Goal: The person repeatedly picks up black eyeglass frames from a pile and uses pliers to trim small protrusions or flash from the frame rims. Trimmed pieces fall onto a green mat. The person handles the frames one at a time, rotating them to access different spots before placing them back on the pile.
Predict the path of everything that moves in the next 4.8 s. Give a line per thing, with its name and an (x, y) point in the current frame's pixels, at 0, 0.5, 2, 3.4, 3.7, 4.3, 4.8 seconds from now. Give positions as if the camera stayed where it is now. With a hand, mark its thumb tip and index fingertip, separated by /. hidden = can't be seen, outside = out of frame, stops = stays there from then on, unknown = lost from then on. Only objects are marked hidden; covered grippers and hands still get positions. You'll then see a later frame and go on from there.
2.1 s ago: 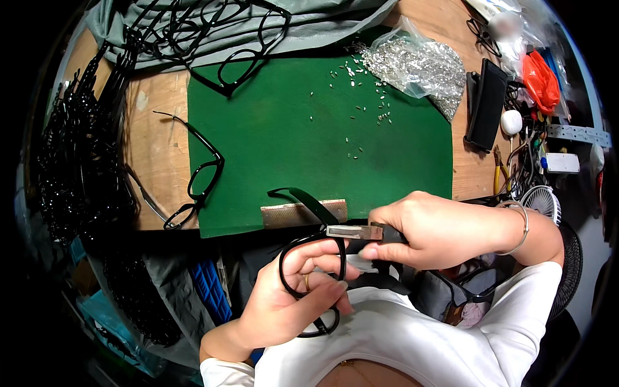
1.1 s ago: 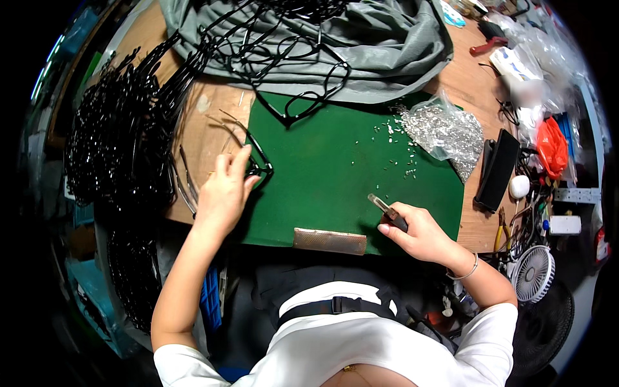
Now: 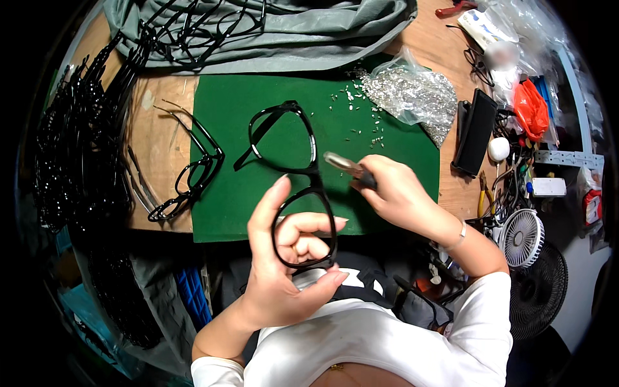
flat-jaw pliers with dark handles: (358, 172) (390, 183) (354, 205) (358, 175) (357, 181) (370, 249) (365, 241)
black eyeglass frame: (297, 180) (302, 169) (292, 167) (315, 240) (314, 266) (303, 278) (310, 280)
left hand: (339, 265)/(277, 176) (353, 237)/(301, 172) (337, 254)/(280, 166) (337, 257)/(322, 210) (337, 280)/(326, 222) (319, 297)/(325, 255) (327, 294)/(332, 245)
right hand: (360, 188)/(365, 179) (359, 221)/(362, 217) (351, 225)/(353, 175) (330, 198)/(332, 204) (337, 211)/(336, 219) (363, 270)/(366, 264) (361, 262)/(372, 250)

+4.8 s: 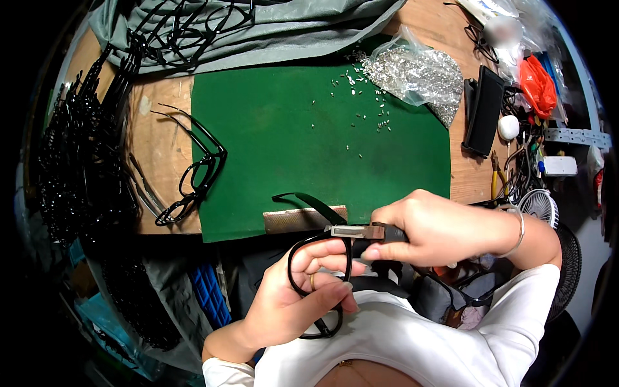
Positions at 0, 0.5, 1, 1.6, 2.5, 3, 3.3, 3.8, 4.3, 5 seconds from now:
flat-jaw pliers with dark handles: (375, 232) (370, 180) (371, 182) (386, 184) (371, 144) (370, 150) (358, 161) (373, 157) (397, 161) (391, 170)
black eyeglass frame: (320, 277) (243, 183) (208, 190) stops
black eyeglass frame: hidden hidden hidden (268, 16) (281, 43) (310, 142) (281, 181) (299, 155) (316, 144) (304, 147)
left hand: (339, 290)/(341, 239) (268, 196)/(266, 168) (189, 89)/(172, 66) (271, 35)/(269, 20) (275, 57)/(263, 53) (309, 255)/(250, 138) (339, 263)/(250, 185) (359, 238)/(288, 159) (373, 220)/(310, 149) (370, 235)/(299, 149)
right hand: (372, 255)/(384, 241) (363, 201)/(368, 189) (366, 201)/(370, 190) (372, 201)/(375, 189) (377, 162)/(379, 152) (376, 169)/(376, 159) (368, 168)/(370, 159) (367, 177)/(371, 164) (375, 201)/(377, 200) (367, 212)/(362, 201)

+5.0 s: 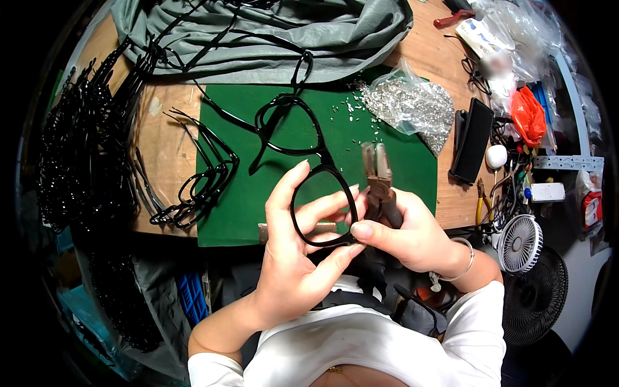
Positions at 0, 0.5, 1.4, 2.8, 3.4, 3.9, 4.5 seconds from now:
flat-jaw pliers with dark handles: (381, 190) (400, 194) (372, 255) (373, 168) (366, 160) (372, 199) (377, 201)
black eyeglass frame: (308, 164) (313, 155) (301, 172) (308, 249) (320, 250) (326, 241) (316, 269)
left hand: (359, 246)/(303, 165) (357, 225)/(317, 162) (339, 261)/(285, 172) (324, 284)/(321, 257) (336, 260)/(332, 226) (345, 255)/(329, 214) (333, 282)/(330, 236)
right hand: (359, 225)/(354, 216) (368, 211)/(374, 203) (370, 281)/(364, 265) (373, 181)/(379, 173) (369, 175)/(375, 169) (342, 211)/(347, 210) (360, 233)/(361, 239)

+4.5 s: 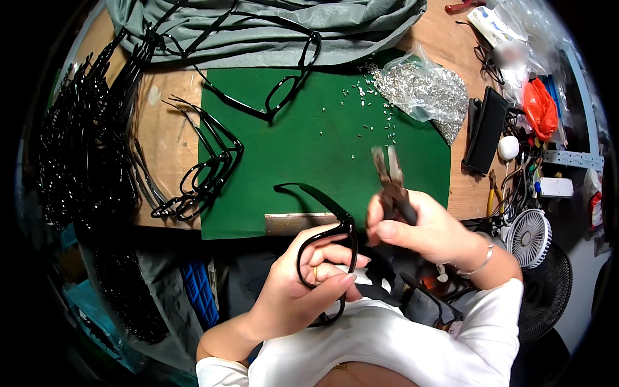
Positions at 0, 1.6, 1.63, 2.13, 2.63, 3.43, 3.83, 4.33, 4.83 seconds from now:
flat-jaw pliers with dark handles: (394, 192) (376, 183) (376, 186) (398, 177) (379, 167) (405, 184) (399, 194) (380, 254) (386, 200)
black eyeglass frame: (327, 264) (215, 183) (216, 177) (224, 185) stops
black eyeglass frame: (291, 72) (291, 72) (291, 72) (334, 80) (329, 183) (344, 155) (340, 158) (303, 167) (298, 160)
left hand: (345, 278)/(342, 228) (225, 162)/(203, 139) (226, 162)/(204, 138) (314, 88)/(314, 100) (365, 268)/(304, 181) (380, 235)/(339, 158) (377, 249)/(330, 161) (349, 263)/(287, 169) (349, 249)/(288, 159)
right hand: (375, 226)/(375, 232) (367, 203)/(375, 195) (369, 203)/(376, 195) (399, 190)/(400, 172) (383, 179)/(386, 170) (382, 221)/(385, 219) (381, 237)/(368, 225) (377, 282)/(375, 264) (381, 226)/(374, 200)

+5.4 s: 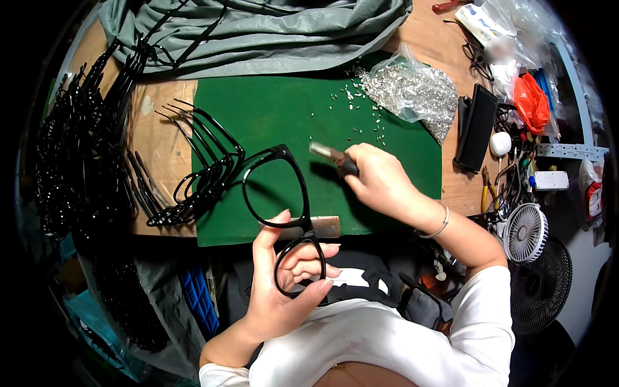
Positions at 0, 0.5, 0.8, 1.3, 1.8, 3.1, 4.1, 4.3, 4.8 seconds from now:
flat-jaw pliers with dark handles: (342, 163) (348, 171) (364, 185) (354, 179) (369, 241) (364, 180) (355, 171) (341, 178) (373, 151)
black eyeglass frame: (288, 227) (306, 242) (321, 238) (318, 264) (308, 275) (205, 180) hidden hidden hidden
black eyeglass frame: hidden hidden hidden hidden hidden (165, 49) (165, 49) (160, 52) (244, 54)
left hand: (328, 289)/(287, 221) (323, 253)/(312, 218) (342, 250)/(321, 207) (340, 276)/(325, 219) (326, 291)/(325, 244) (226, 173)/(195, 150) (74, 156)/(82, 126) (130, 56)/(137, 43) (188, 45)/(195, 57)
right hand: (350, 175)/(353, 165) (346, 186)/(348, 174) (332, 203)/(336, 200) (341, 209)/(338, 215) (364, 265)/(368, 251) (353, 201)/(360, 190) (347, 189)/(357, 181) (338, 195)/(346, 182) (377, 166)/(372, 141)

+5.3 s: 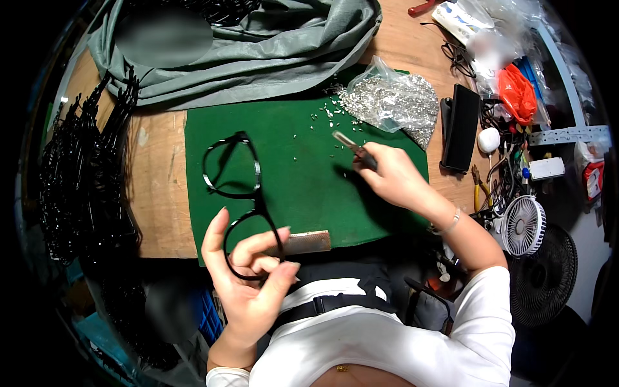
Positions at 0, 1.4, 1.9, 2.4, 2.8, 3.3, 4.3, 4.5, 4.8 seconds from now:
flat-jaw pliers with dark handles: (362, 154) (333, 205) (341, 266) (332, 238) (313, 178) (356, 169) (336, 190) (335, 196) (334, 194)
black eyeglass frame: (244, 203) (274, 187) (255, 197) (250, 195) (230, 215) (289, 252) (315, 259) (317, 271) (316, 268)
left hand: (290, 264)/(223, 214) (328, 259)/(258, 198) (308, 278)/(238, 204) (298, 268)/(236, 200) (282, 275)/(217, 216) (302, 275)/(294, 249) (330, 270)/(315, 228) (329, 281)/(318, 232) (329, 283)/(317, 234)
right hand: (360, 170)/(363, 165) (316, 240)/(317, 241) (337, 292)/(341, 276) (338, 261)/(341, 242) (319, 191)/(315, 156) (358, 186)/(361, 175) (319, 219)/(324, 226) (322, 222)/(331, 237) (319, 228)/(327, 236)

